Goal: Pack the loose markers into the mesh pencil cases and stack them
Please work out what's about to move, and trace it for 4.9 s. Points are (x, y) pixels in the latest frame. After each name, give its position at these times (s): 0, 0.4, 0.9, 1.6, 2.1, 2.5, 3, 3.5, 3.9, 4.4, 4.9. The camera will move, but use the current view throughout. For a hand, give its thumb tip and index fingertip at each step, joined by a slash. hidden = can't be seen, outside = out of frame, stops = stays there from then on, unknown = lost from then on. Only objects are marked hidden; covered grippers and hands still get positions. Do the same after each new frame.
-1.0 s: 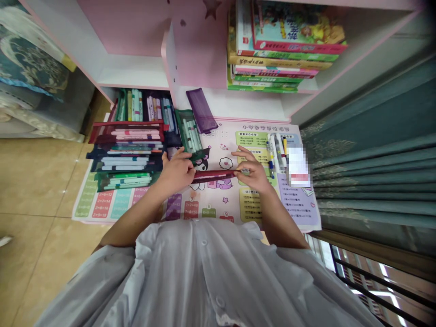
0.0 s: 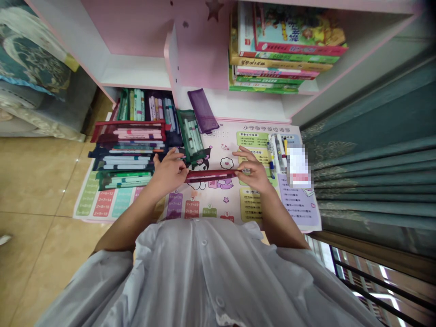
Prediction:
red mesh pencil case: (207, 175) (207, 176) (207, 175) (205, 175) (205, 175) (208, 174) (171, 186) (140, 187) (142, 189) (134, 189) (134, 189)
left hand: (185, 169)/(185, 176) (183, 170)/(182, 176) (178, 170)/(178, 176) (173, 170)/(171, 175) (169, 168)/(168, 172) (176, 173)/(178, 171) (136, 181)/(132, 181) (109, 183)/(107, 181) (109, 182)/(102, 177) (194, 174)/(192, 165) (203, 170)/(201, 164)
right hand: (234, 172)/(239, 176) (234, 172)/(239, 175) (233, 172)/(239, 176) (234, 172)/(239, 176) (235, 172)/(240, 176) (237, 170)/(238, 173) (204, 184)/(206, 187) (164, 181)/(169, 179) (164, 184)/(170, 181) unknown

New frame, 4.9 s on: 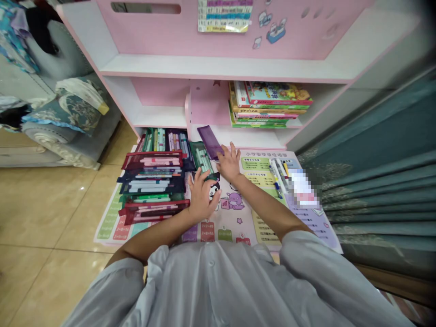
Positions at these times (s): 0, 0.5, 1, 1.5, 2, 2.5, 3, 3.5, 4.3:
purple mesh pencil case: (211, 142) (222, 141) (222, 164) (216, 194) (219, 197) stops
left hand: (219, 191)/(216, 185) (217, 191)/(216, 187) (217, 186)/(213, 176) (225, 196)/(223, 198) (239, 203)/(236, 197) (244, 198)/(241, 198) (244, 198)/(240, 200) (250, 200)/(247, 200) (241, 197)/(241, 201)
right hand: (219, 163)/(216, 155) (222, 158)/(220, 161) (255, 176)/(252, 178) (247, 197)/(245, 191) (249, 200)/(248, 199) (250, 199)/(249, 198) (251, 199)/(250, 199) stops

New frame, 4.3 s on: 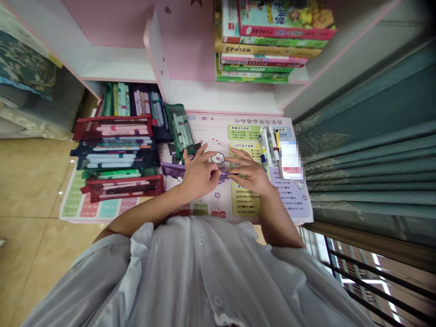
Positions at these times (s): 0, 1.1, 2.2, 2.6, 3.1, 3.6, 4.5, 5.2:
left hand: (217, 172)/(217, 176) (215, 172)/(214, 177) (210, 172)/(210, 177) (208, 170)/(207, 175) (206, 169)/(206, 174) (203, 168)/(203, 173) (196, 168)/(196, 174) (189, 165)/(189, 171)
right hand: (228, 175)/(226, 178) (229, 175)/(227, 177) (231, 174)/(231, 176) (231, 172)/(231, 174) (233, 167)/(232, 170) (234, 168)/(234, 171) (235, 168)/(236, 171) (237, 168)/(237, 170)

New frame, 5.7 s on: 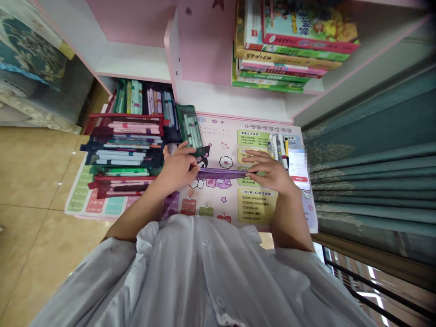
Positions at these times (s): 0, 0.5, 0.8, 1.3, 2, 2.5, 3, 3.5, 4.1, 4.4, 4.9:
purple mesh pencil case: (213, 174) (214, 173) (214, 173) (214, 172) (213, 173) (212, 172) (216, 183) (207, 184) (218, 172) stops
left hand: (196, 167)/(195, 173) (191, 165)/(189, 172) (189, 166)/(188, 172) (186, 165)/(184, 171) (180, 163)/(178, 169) (179, 163)/(177, 169) (194, 164)/(190, 168) (210, 180)/(208, 185) (207, 169)/(207, 174) stops
right hand: (247, 174)/(247, 176) (247, 174)/(247, 176) (246, 174)/(247, 176) (246, 174)/(247, 176) (246, 175)/(247, 177) (247, 175)/(247, 177) (251, 169)/(246, 169) (232, 160)/(229, 160) (224, 164)/(229, 170) (226, 164)/(228, 169) (255, 151)/(255, 154)

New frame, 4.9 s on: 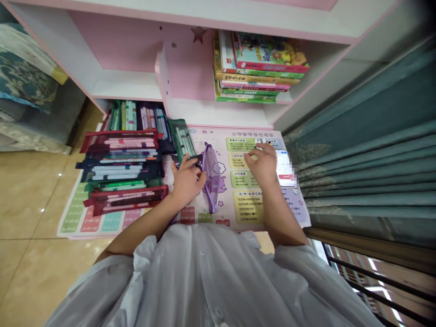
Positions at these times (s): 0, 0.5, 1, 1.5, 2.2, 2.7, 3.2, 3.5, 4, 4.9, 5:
white pen with blue grip: (258, 161) (258, 159) (227, 172) (210, 179) (208, 178) (208, 178) (208, 178) (208, 178) hidden hidden hidden
white marker with yellow band: hidden hidden hidden hidden (259, 152) (250, 154) (230, 153) (230, 153) hidden hidden hidden
white marker: (262, 156) (262, 156) (262, 156) (262, 156) (262, 156) (262, 156) (249, 157) (217, 170) (207, 171) (207, 178) (207, 178)
right hand: (244, 156)/(245, 159) (255, 163)/(257, 163) (234, 168)/(236, 173) (205, 175)/(211, 178) (260, 157)/(264, 155) (259, 158)/(264, 157) (249, 156)/(250, 159) (219, 169)/(221, 174) (206, 175)/(211, 177) (218, 161)/(215, 163) (217, 162)/(217, 165)

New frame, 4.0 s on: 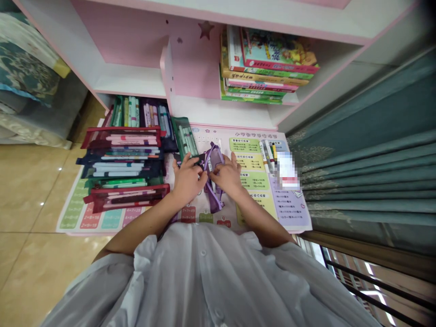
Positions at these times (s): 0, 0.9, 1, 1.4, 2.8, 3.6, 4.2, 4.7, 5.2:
white marker with yellow band: hidden hidden hidden (228, 159) (211, 176) stops
white marker with pale green band: (263, 155) (263, 155) (263, 155) (263, 155) (264, 153) (249, 155) (212, 178) (211, 172) (211, 172)
right hand: (208, 174)/(213, 177) (220, 161)/(218, 163) (219, 162)/(219, 164) (227, 166)/(229, 171) (265, 156)/(268, 154) (248, 157)/(249, 160) (208, 174)/(212, 177) (222, 159)/(225, 163) (259, 159)/(265, 158)

